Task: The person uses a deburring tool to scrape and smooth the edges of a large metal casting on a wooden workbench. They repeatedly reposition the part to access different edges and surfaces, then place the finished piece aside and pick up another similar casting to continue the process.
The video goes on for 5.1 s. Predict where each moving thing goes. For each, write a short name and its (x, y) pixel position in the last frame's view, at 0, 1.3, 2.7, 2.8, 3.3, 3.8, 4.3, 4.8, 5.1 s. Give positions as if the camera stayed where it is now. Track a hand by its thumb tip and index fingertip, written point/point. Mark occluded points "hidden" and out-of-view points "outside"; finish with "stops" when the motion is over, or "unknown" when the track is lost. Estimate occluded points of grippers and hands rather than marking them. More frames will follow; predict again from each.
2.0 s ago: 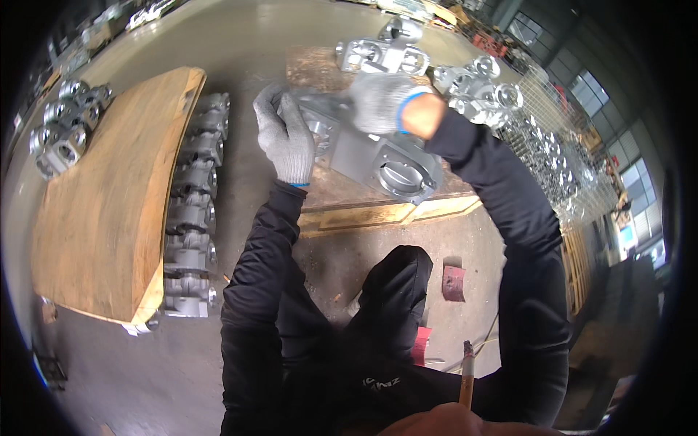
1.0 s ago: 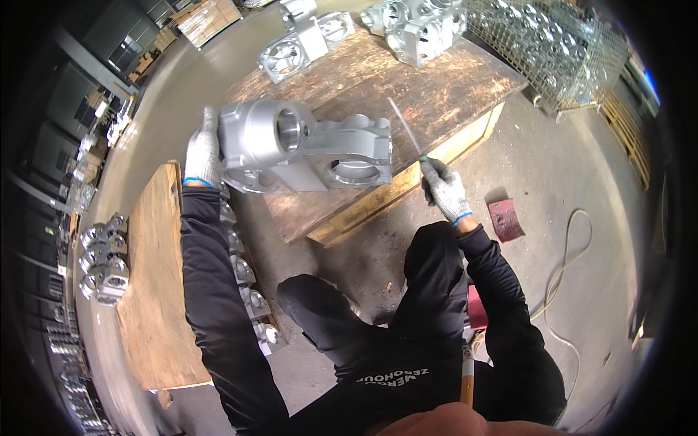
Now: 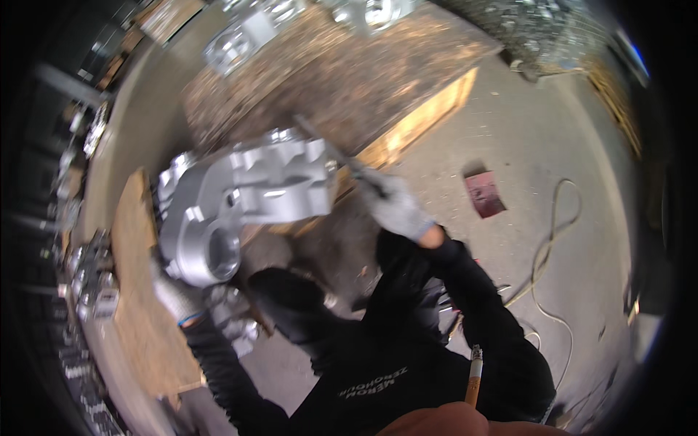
large silver metal casting: (234, 194) (243, 213) (234, 219) (234, 218) (244, 215) (244, 216) (243, 219) stops
green-handled deburring file: (344, 159) (321, 196) (350, 203) (336, 192) (366, 195) (378, 195) (379, 198) stops
left hand: (153, 256)/(167, 237) (212, 282)/(216, 272) (206, 287)/(210, 275) (207, 287)/(212, 275) (212, 288)/(216, 278) (216, 287)/(218, 278) (217, 285)/(217, 278) (208, 290)/(211, 279) (207, 289)/(211, 278)
right hand: (364, 190)/(355, 168) (349, 236)/(341, 212) (368, 224)/(354, 200) (366, 223)/(351, 198) (389, 207)/(371, 191) (404, 211)/(384, 193) (413, 214)/(392, 195) (408, 216)/(390, 199) (401, 217)/(384, 200)

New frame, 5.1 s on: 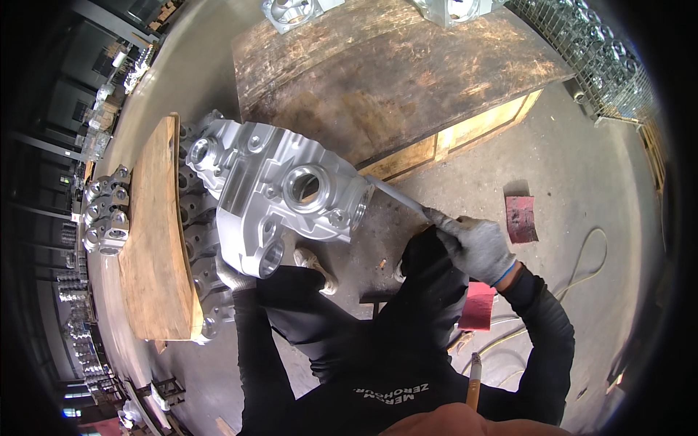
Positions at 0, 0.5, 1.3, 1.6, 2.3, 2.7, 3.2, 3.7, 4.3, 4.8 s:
large silver metal casting: (267, 187) (268, 188) (276, 177) (284, 174) (275, 179) (267, 178) (263, 182) (258, 186) (256, 193) (257, 194)
green-handled deburring file: (418, 207) (414, 203) (382, 201) (391, 215) (207, 118) (203, 117) (195, 137) (187, 149) (180, 158) (179, 164)
left hand: (218, 252)/(224, 241) (219, 252)/(226, 240) (235, 245)/(231, 240) (231, 244)/(236, 234) (240, 238)/(250, 248) (252, 241)/(263, 248) (257, 245)/(263, 258) (254, 243)/(263, 256) (253, 242)/(265, 249) (253, 240)/(266, 248)
right hand: (441, 233)/(429, 211) (437, 228)/(423, 205) (384, 227)/(386, 207) (388, 236)/(390, 215) (217, 117)/(216, 109) (193, 110)/(203, 101) (188, 127)/(199, 119) (182, 145)/(193, 139) (186, 158)/(193, 154) (187, 164)/(191, 160)

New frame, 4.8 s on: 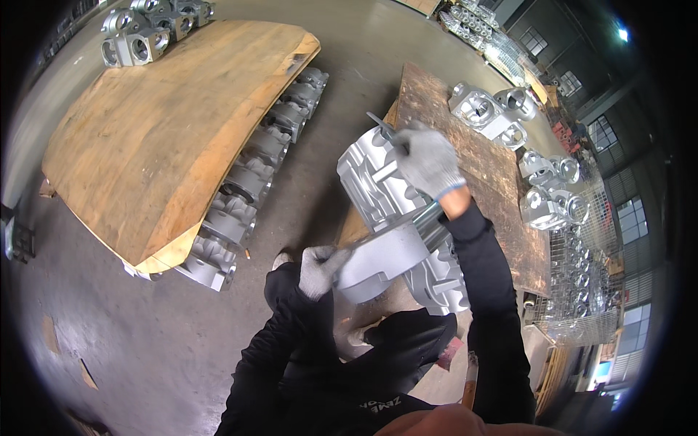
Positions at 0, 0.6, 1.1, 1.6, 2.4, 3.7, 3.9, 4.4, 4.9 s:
green-handled deburring file: (388, 130) (372, 126) (361, 138) (405, 116) (428, 138) (438, 159) (443, 164) (445, 173) (459, 178)
left hand: (348, 250)/(349, 264) (349, 249)/(349, 265) (350, 249)/(350, 265) (340, 248)/(340, 265) (333, 249)/(336, 260) (339, 244)/(341, 260) stops
right hand: (404, 146)/(401, 143) (390, 137)/(390, 135) (377, 159)/(376, 151) (418, 135)/(415, 135) (436, 143)/(439, 145) (451, 169)/(451, 172) (451, 171)/(450, 173) (455, 177)/(456, 174) (467, 182)/(469, 183)

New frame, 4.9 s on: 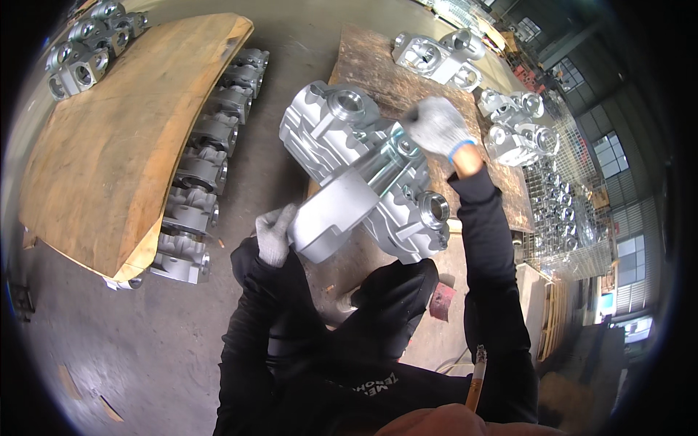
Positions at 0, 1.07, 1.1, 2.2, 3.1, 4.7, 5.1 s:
large silver metal casting: (360, 174) (361, 176) (362, 176) (357, 175) (357, 176) (399, 162) (410, 139)
green-handled deburring file: (401, 118) (423, 153) (426, 152) (443, 180) (450, 204) (465, 235) (467, 190)
left hand: (291, 208)/(298, 220) (285, 204)/(293, 213) (285, 204)/(293, 213) (276, 206)/(273, 215) (268, 205)/(270, 219) (348, 142)/(341, 125) (392, 55)/(382, 53)
right hand: (410, 120)/(414, 121) (438, 156)/(433, 152) (437, 158)/(433, 154) (451, 190)/(449, 186) (454, 209)/(450, 203) (469, 255)/(465, 246) (465, 209)/(476, 202)

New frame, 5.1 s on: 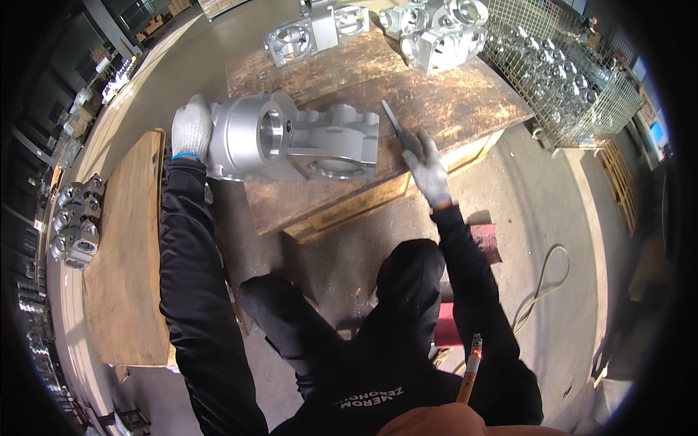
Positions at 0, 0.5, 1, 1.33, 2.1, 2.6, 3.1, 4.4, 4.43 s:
large silver metal casting: (286, 142) (285, 136) (284, 134) (285, 135) (276, 141) (271, 137) (265, 137) (287, 135) (288, 135)
lit cigarette: (470, 370) (470, 370) (455, 321) (456, 317) (454, 250) (463, 217) (483, 218) (446, 190) (447, 190)
left hand: (203, 105)/(201, 108) (211, 82)/(210, 84) (211, 82)/(211, 83) (211, 82)/(211, 81) (195, 75)/(202, 84) (193, 75)/(200, 86) (188, 79)/(194, 90) (217, 76)/(219, 84) (215, 75)/(218, 84)
right hand: (407, 154)/(420, 137) (406, 325)/(407, 300) (393, 348)/(391, 340) (405, 338)/(403, 334) (454, 252)/(455, 243) (450, 229)/(464, 215) (470, 232)/(484, 216) (415, 232)/(442, 190) (417, 233)/(445, 190)

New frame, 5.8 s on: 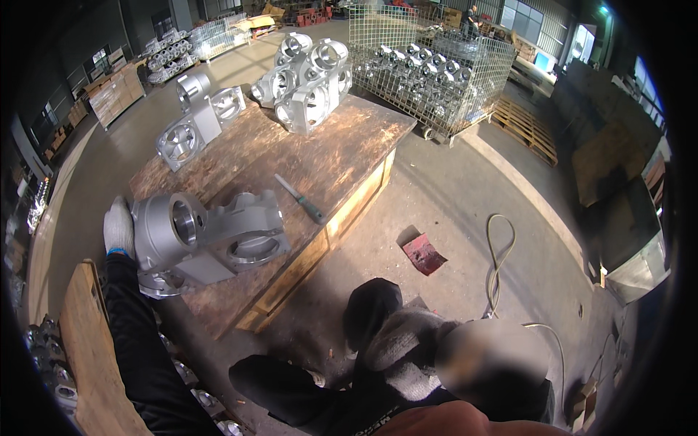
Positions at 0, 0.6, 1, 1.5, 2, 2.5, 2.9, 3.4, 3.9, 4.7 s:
large silver metal casting: (202, 242) (200, 241) (200, 242) (197, 243) (175, 254) (178, 252) (210, 254) (192, 256) (183, 251) (178, 253)
green-handled deburring file: (300, 198) (300, 198) (300, 198) (300, 198) (300, 198) (300, 198) (300, 198) (314, 198) (313, 192) (131, 223)
lit cigarette: (464, 363) (471, 369) (463, 365) (439, 241) (382, 290) (351, 327) (327, 355) stops
left hand: (117, 200)/(125, 209) (117, 200)/(123, 210) (115, 199)/(124, 210) (109, 197)/(119, 206) (79, 209)/(92, 215) (76, 209)/(90, 211) (116, 196)/(113, 193) (125, 196)/(134, 204) (130, 212)/(137, 211) (152, 247)/(153, 237)
right hand: (436, 382)/(441, 357) (480, 368)/(444, 384) (459, 381)/(401, 378) (402, 273)/(408, 236) (386, 294)/(386, 295) (390, 302)/(394, 299) (371, 221)/(370, 210) (316, 206)/(321, 188) (321, 196)/(318, 195) (168, 207)/(161, 197)

